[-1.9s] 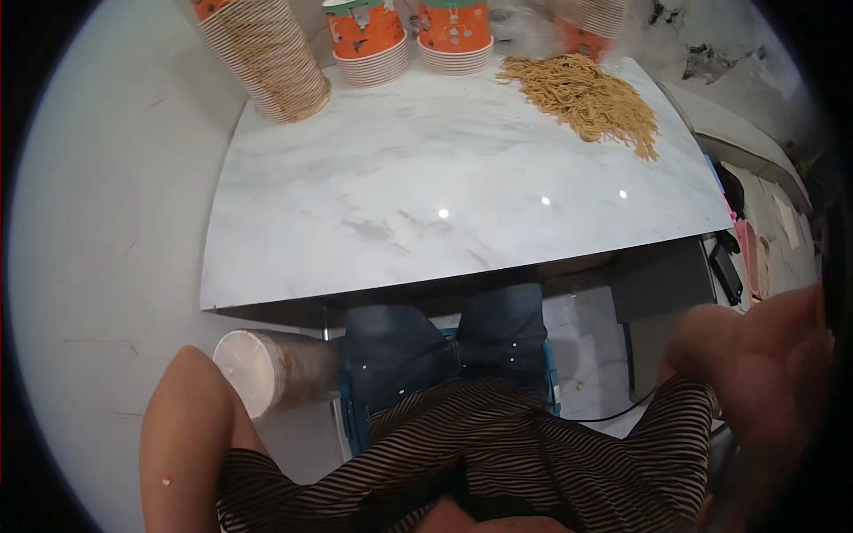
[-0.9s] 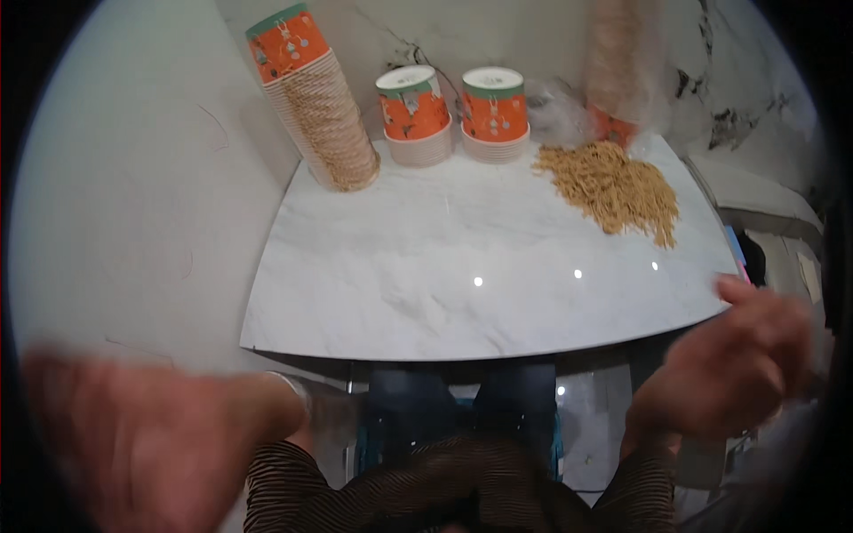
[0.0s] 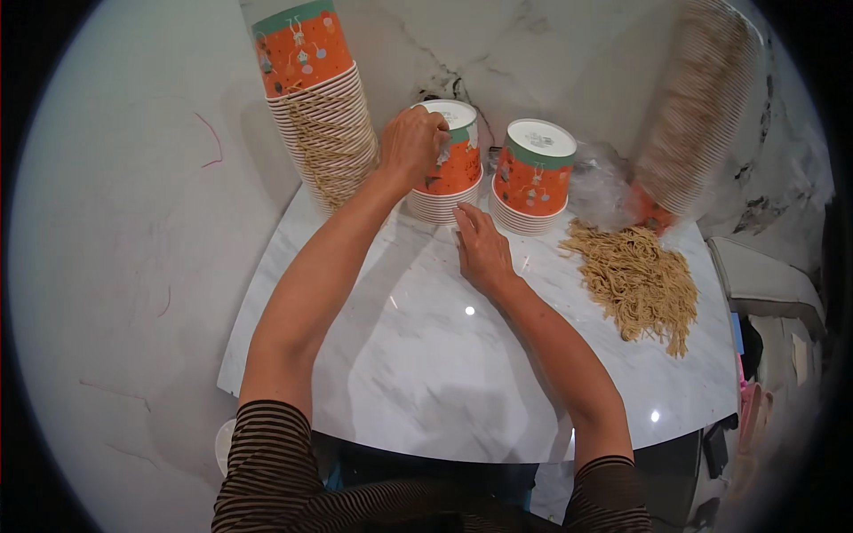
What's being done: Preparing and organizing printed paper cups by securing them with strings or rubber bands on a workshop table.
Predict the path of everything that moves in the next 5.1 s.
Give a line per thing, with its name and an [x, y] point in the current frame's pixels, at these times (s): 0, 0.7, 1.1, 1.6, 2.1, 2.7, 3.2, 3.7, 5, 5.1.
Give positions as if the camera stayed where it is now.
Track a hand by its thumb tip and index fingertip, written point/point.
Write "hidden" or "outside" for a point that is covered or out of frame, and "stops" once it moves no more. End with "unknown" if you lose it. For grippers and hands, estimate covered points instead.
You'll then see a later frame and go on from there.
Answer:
orange and green printed paper cup: [446, 148] [443, 136] [455, 112] [504, 294] [492, 294] [489, 303] stops
left hand: [443, 137]/[440, 130] [443, 112]/[440, 109] [372, 70]/[377, 78] [441, 264]/[461, 261] [480, 323]/[484, 307] [506, 362]/[496, 342] [573, 425]/[584, 413] [596, 372]/[599, 357] [634, 285]/[630, 283] [634, 286]/[630, 284]
right hand: [464, 240]/[458, 214] [463, 224]/[452, 201] [463, 233]/[484, 195] [557, 343]/[581, 313] [486, 360]/[486, 342] [672, 340]/[672, 337] [656, 289]/[657, 279] [636, 286]/[637, 281] stops

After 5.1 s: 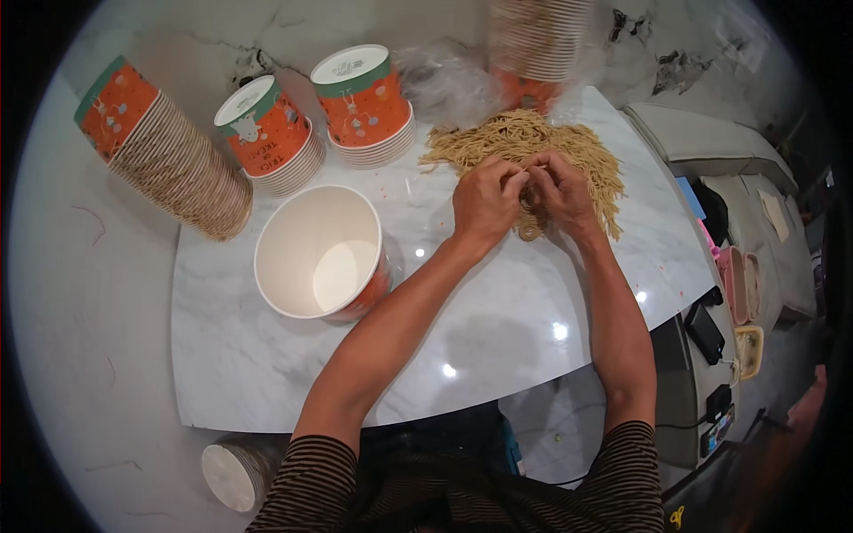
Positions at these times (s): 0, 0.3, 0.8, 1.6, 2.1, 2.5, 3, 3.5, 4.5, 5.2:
length of tan twine: hidden hidden [507, 165] [431, 361] [433, 347] [446, 334] [474, 327] [508, 308] [498, 316] [497, 316]
left hand: [521, 175]/[517, 175] [520, 172]/[518, 175] [456, 145]/[485, 150] [418, 346]/[428, 359] [394, 361]/[397, 378] [409, 369]/[408, 382] [404, 382]/[399, 394] [380, 305]/[367, 274] [356, 316]/[352, 278] [363, 316]/[356, 279]
right hand: [527, 179]/[524, 172] [524, 174]/[518, 167] [523, 170]/[519, 165] [438, 349]/[426, 343] [478, 308]/[479, 315] [489, 346]/[464, 290] [425, 381]/[420, 372] [437, 320]/[435, 320] [392, 313]/[394, 312] [388, 308]/[389, 306]

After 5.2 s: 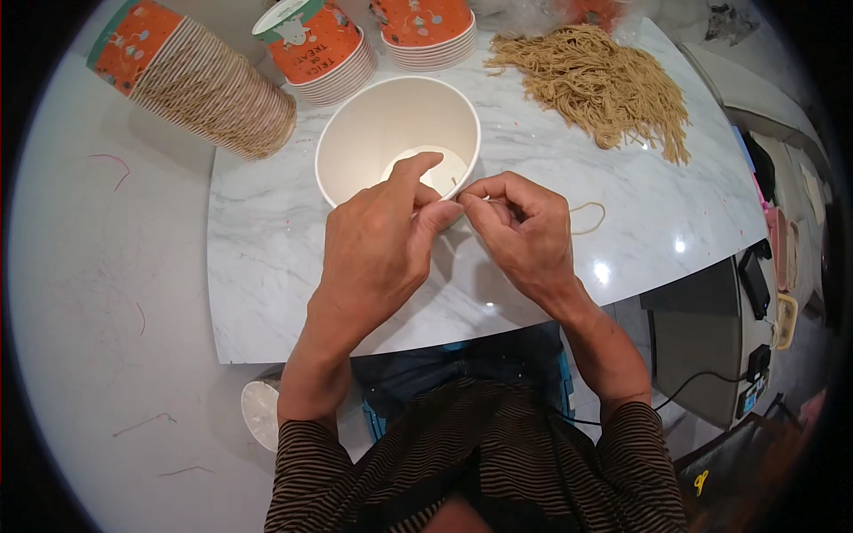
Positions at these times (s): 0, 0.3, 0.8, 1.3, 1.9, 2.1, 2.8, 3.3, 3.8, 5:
orange and green printed paper cup: [400, 152] [403, 152] [403, 152] [387, 152] [368, 164] [354, 176] [356, 184] [356, 184] [349, 196] [352, 186]
length of tan twine: [589, 216] [589, 217] [591, 217] [557, 217] [522, 212] [500, 176] [493, 193] [472, 187] [498, 202] [498, 205]
left hand: [444, 209]/[437, 166] [422, 184]/[448, 149] [447, 182]/[451, 174] [446, 161]/[451, 165] [465, 168]/[457, 172] [465, 168]/[453, 173] [469, 148]/[462, 164] [454, 186]/[457, 160] [450, 189]/[453, 172] [444, 169]/[437, 161]
right hand: [469, 203]/[470, 202] [473, 200]/[473, 199] [479, 193]/[478, 193] [456, 207]/[449, 205] [501, 172]/[506, 166] [496, 152]/[495, 147] [490, 168]/[488, 156] [480, 193]/[479, 189] [482, 180]/[475, 178] [466, 185]/[465, 180]

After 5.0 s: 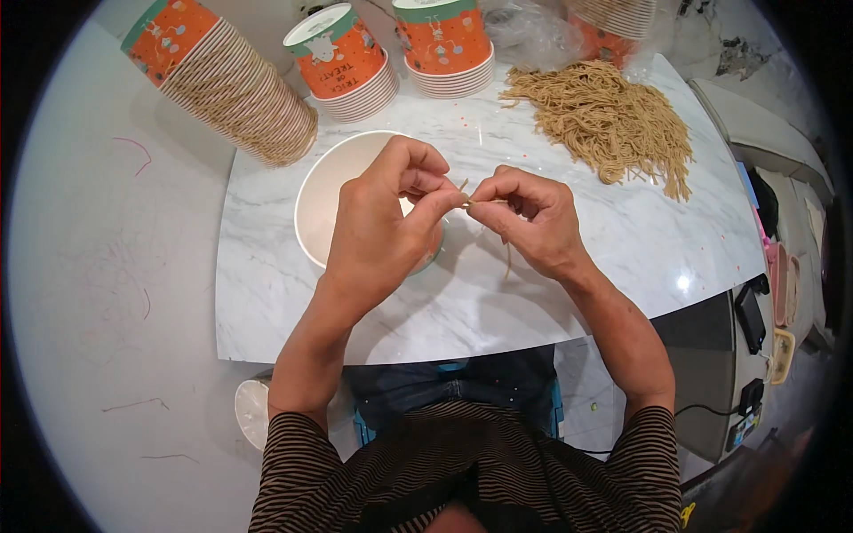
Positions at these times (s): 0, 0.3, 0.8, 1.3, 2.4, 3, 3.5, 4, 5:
orange and green printed paper cup: [368, 203] [366, 203] [365, 205] [365, 210] [359, 210] [360, 210] [356, 213] [376, 213] [351, 208]
length of tan twine: [501, 232] [503, 236] [505, 239] [504, 244] [495, 225] [487, 200] [513, 198] [508, 212] [461, 238]
left hand: [453, 194]/[448, 187] [454, 200]/[451, 192] [450, 198]/[446, 198] [454, 197]/[449, 198] [447, 187]/[451, 172] [430, 198]/[442, 188] [460, 207]/[456, 184] [470, 222]/[466, 220] [405, 240]/[400, 219]
right hand: [473, 211]/[472, 207] [474, 209]/[473, 205] [477, 205]/[475, 199] [483, 212]/[477, 201] [486, 207]/[483, 207] [494, 192]/[495, 200] [530, 163]/[515, 161] [518, 196]/[514, 193] [482, 248]/[490, 251]

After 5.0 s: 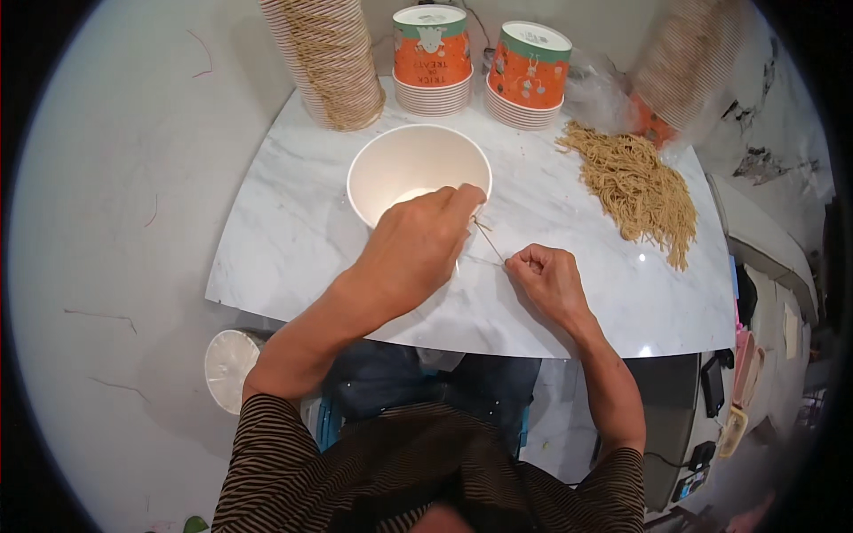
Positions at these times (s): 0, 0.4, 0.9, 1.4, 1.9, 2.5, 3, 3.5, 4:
orange and green printed paper cup: [420, 188] [438, 182] [422, 172] [441, 172] [434, 171] [473, 179] stops
length of tan twine: [494, 249] [489, 245] [493, 240] [514, 231] [533, 178] [523, 138] [519, 158] [538, 182] [543, 181]
left hand: [470, 231]/[473, 210] [465, 231]/[473, 216] [389, 207]/[400, 195] [359, 161]/[375, 151] [509, 256]/[523, 232] [437, 222]/[459, 210] [496, 214]/[509, 178] [538, 201]/[540, 173] [540, 184]/[536, 175]
right hand: [512, 263]/[515, 268] [504, 258]/[508, 264] [574, 283]/[573, 293] [649, 271]/[638, 256] [621, 190]/[617, 163] [628, 128]/[611, 122] [560, 196]/[550, 196] [545, 218]/[539, 213] [547, 217]/[543, 213]

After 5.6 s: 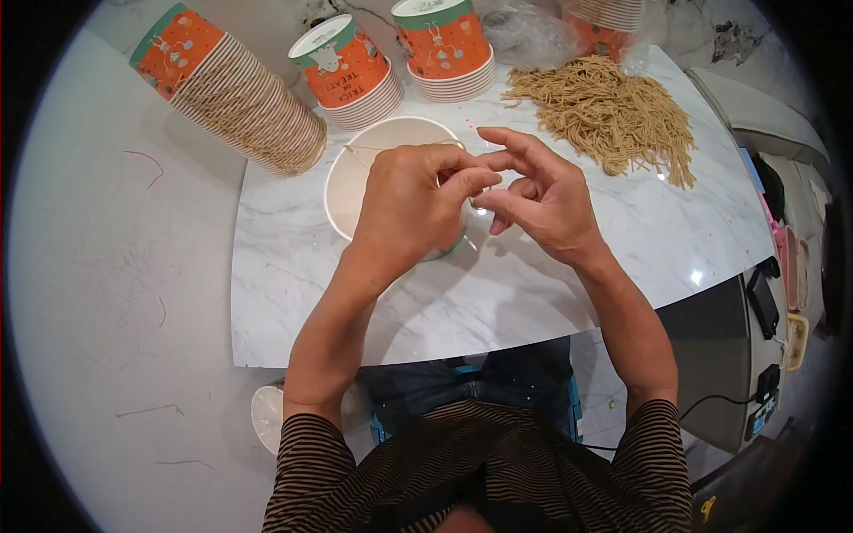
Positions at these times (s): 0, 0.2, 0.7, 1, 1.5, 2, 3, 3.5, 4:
length of tan twine: [446, 144] [451, 142] [439, 143] [437, 132] [441, 124] [439, 127] [443, 129] [441, 124] [430, 120]
left hand: [481, 173]/[481, 179] [481, 167]/[478, 176] [428, 209]/[420, 185] [422, 224]/[421, 187] [428, 220]/[429, 180] [430, 220]/[431, 182] [442, 218]/[437, 208] [439, 215]/[437, 182] [441, 208]/[447, 170]
right hand: [482, 198]/[479, 143] [490, 181]/[483, 167] [496, 187]/[497, 184] [486, 207]/[488, 205] [478, 217]/[481, 213] [477, 209]/[480, 209] [463, 214]/[460, 198] [468, 210]/[469, 203] [471, 209]/[473, 204]

